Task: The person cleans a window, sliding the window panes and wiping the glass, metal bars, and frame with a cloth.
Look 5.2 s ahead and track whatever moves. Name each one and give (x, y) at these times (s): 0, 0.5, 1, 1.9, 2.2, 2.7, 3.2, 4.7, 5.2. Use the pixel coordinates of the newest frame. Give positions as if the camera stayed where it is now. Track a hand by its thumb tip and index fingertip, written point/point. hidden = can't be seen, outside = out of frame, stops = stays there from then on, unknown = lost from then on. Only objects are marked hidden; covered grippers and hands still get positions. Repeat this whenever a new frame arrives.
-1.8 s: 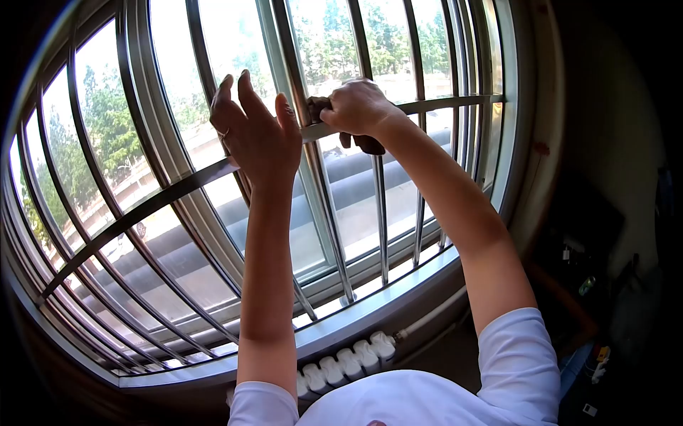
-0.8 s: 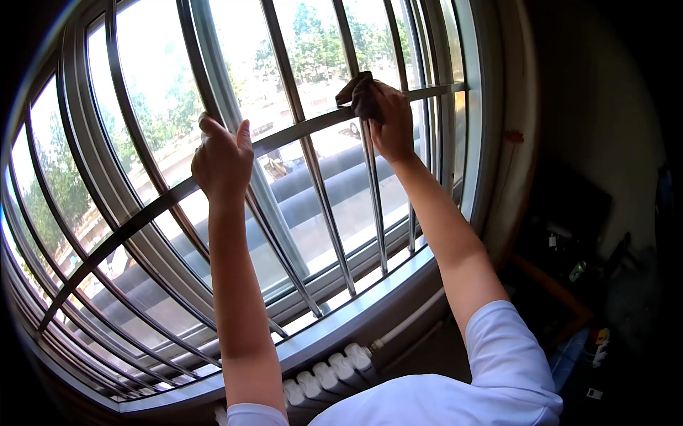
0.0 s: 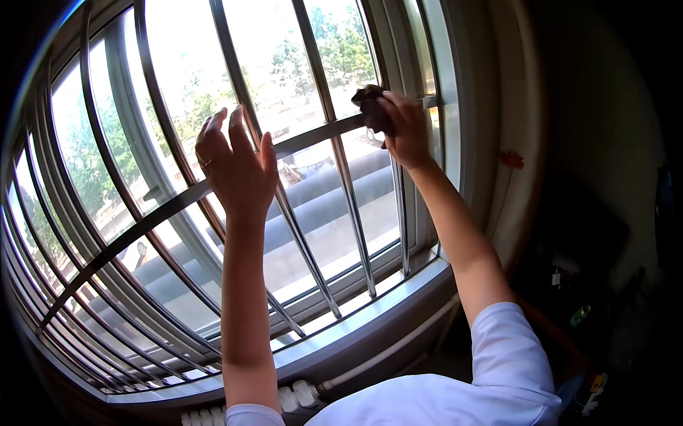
dark brown cloth: (374, 110) (405, 95) (384, 84) outside outside (315, 93) outside (424, 133) (425, 186)
left hand: (265, 132)/(236, 107) (262, 117)/(234, 112) (261, 118)/(232, 109) (258, 120)/(233, 107) (258, 121)/(232, 107) (262, 124)/(233, 108) (339, 157)/(305, 133) (360, 194)/(350, 196) (362, 194)/(350, 195)
right hand: (381, 120)/(377, 102) (410, 93)/(412, 86) (368, 95)/(382, 60) outside outside (314, 91)/(324, 51) (389, 11)/outside (396, 143)/(398, 119) (404, 205)/(405, 182)

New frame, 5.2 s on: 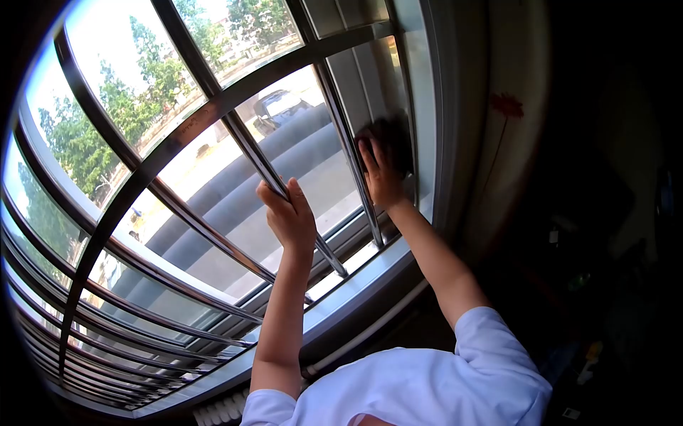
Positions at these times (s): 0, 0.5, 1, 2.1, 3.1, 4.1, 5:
dark brown cloth: (386, 145) (394, 194) (395, 205) (401, 222) (356, 223) (322, 170) (228, 171)
left hand: (291, 178)/(277, 180) (293, 181)/(279, 181) (294, 180)/(276, 187) (303, 195)/(279, 188) (305, 308)/(286, 296) (311, 308)/(297, 299) (309, 311)/(295, 300)
right hand: (363, 170)/(358, 143) (385, 208)/(371, 198) (388, 214)/(382, 212) (387, 237)/(385, 229) (340, 235)/(355, 212) (304, 197)/(295, 186) (242, 214)/(219, 215)

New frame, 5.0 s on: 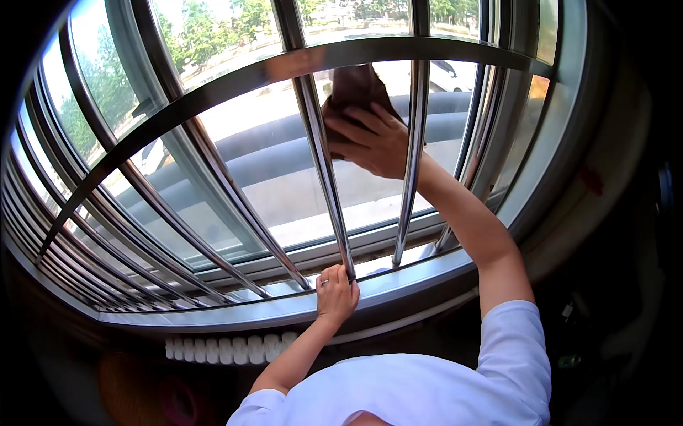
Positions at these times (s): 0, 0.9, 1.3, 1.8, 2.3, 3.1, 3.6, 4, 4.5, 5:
dark brown cloth: (357, 104) (345, 181) (394, 28) (406, 191) (312, 284) (294, 211) (252, 158) (305, 228) (236, 192) (265, 250)
left hand: (354, 284)/(345, 268) (351, 283)/(343, 268) (349, 282)/(342, 265) (342, 274)/(336, 258) (305, 279)/(327, 264) (321, 213)/(292, 200) (288, 163)/(260, 143) (323, 243)/(311, 221) (282, 167)/(235, 167) (282, 225)/(260, 238)
right hand: (349, 155)/(327, 145) (357, 199)/(347, 196) (378, 61)/(373, 26) (401, 201)/(397, 190) (334, 290)/(312, 260) (336, 213)/(326, 198) (334, 189)/(324, 175) (303, 141)/(259, 138) (328, 181)/(307, 165) (340, 198)/(324, 202)

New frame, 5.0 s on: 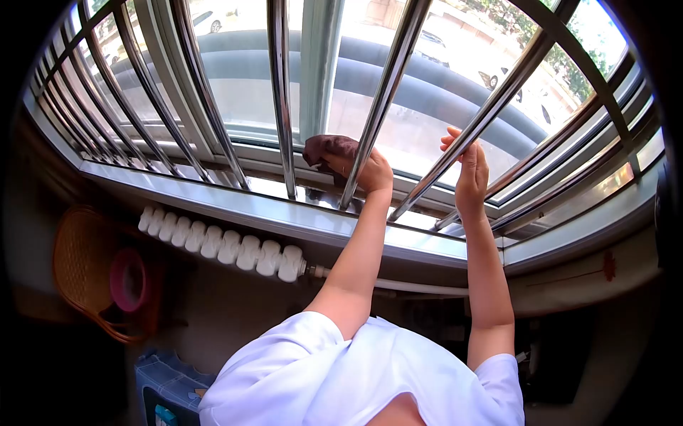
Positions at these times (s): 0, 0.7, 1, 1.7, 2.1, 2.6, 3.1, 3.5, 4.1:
dark brown cloth: (329, 152) (406, 177) (382, 178) (398, 194) (429, 190) (422, 210) (450, 197) (427, 194) (421, 223)
left hand: (364, 137)/(329, 138) (400, 191)/(408, 185) (381, 193)/(386, 179) (398, 218)/(404, 199) (424, 204)/(427, 192) (433, 217)/(430, 213) (444, 201)/(459, 191) (429, 210)/(437, 204) (419, 241)/(419, 240)
right hand: (472, 146)/(446, 139) (451, 162)/(450, 142) (476, 243)/(472, 236) (451, 261)/(449, 254) (459, 262)/(458, 256) (480, 261)/(480, 256) (470, 248)/(469, 244) (470, 249)/(468, 245) (469, 257)/(467, 253)

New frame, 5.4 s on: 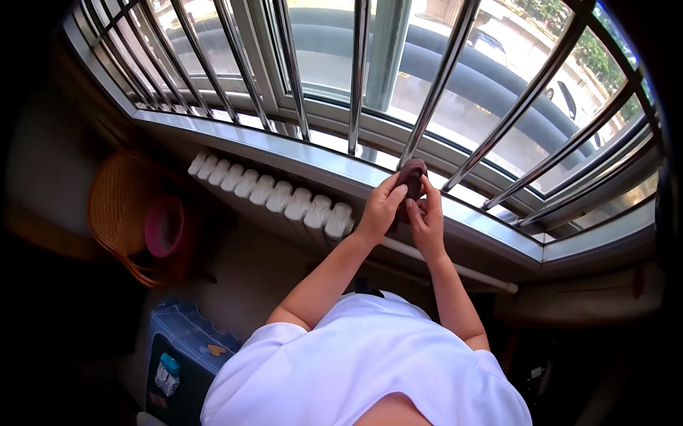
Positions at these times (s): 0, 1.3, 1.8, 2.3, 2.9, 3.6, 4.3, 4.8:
dark brown cloth: (410, 183) (327, 155) (286, 106) (285, 107) (280, 122) (329, 146) (368, 167) (450, 173)
left hand: (404, 186)/(412, 175) (298, 158)/(298, 135) (290, 117)/(291, 99) (286, 122)/(287, 104) (286, 135)/(279, 120) (337, 131)/(340, 130) (363, 178)/(368, 154) (370, 169)/(378, 168)
right hand: (409, 200)/(419, 177) (319, 161)/(326, 149) (328, 157)/(316, 145) (329, 160)/(320, 155) (328, 155)/(321, 149) (376, 171)/(369, 165) (370, 168)/(381, 156) (451, 181)/(444, 167)

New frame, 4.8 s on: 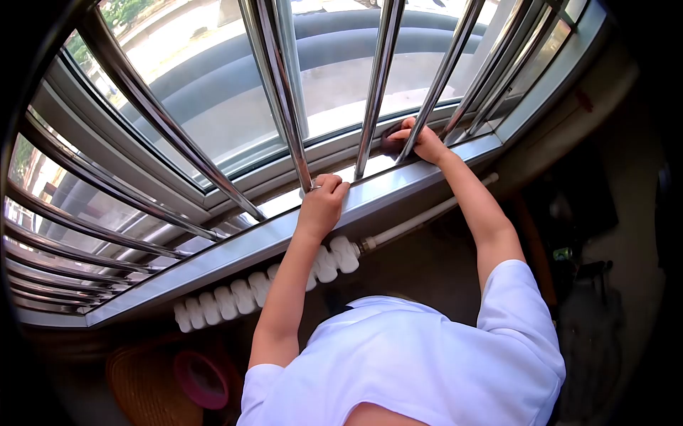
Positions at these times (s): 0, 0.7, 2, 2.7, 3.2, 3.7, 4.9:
dark brown cloth: (397, 138) (431, 161) (377, 173) (423, 155) (459, 122) (468, 130) (465, 111)
left hand: (339, 194)/(345, 186) (340, 194)/(348, 184) (352, 179)/(356, 158) (365, 176)/(358, 161) (374, 180)/(358, 168) (375, 179)/(358, 167) (374, 176)/(358, 161)
right hand: (403, 144)/(390, 138) (417, 139)/(421, 141) (373, 159)/(367, 164) (427, 141)/(427, 142) (454, 122)/(458, 116) (475, 130)/(476, 120) (479, 99)/(477, 96)

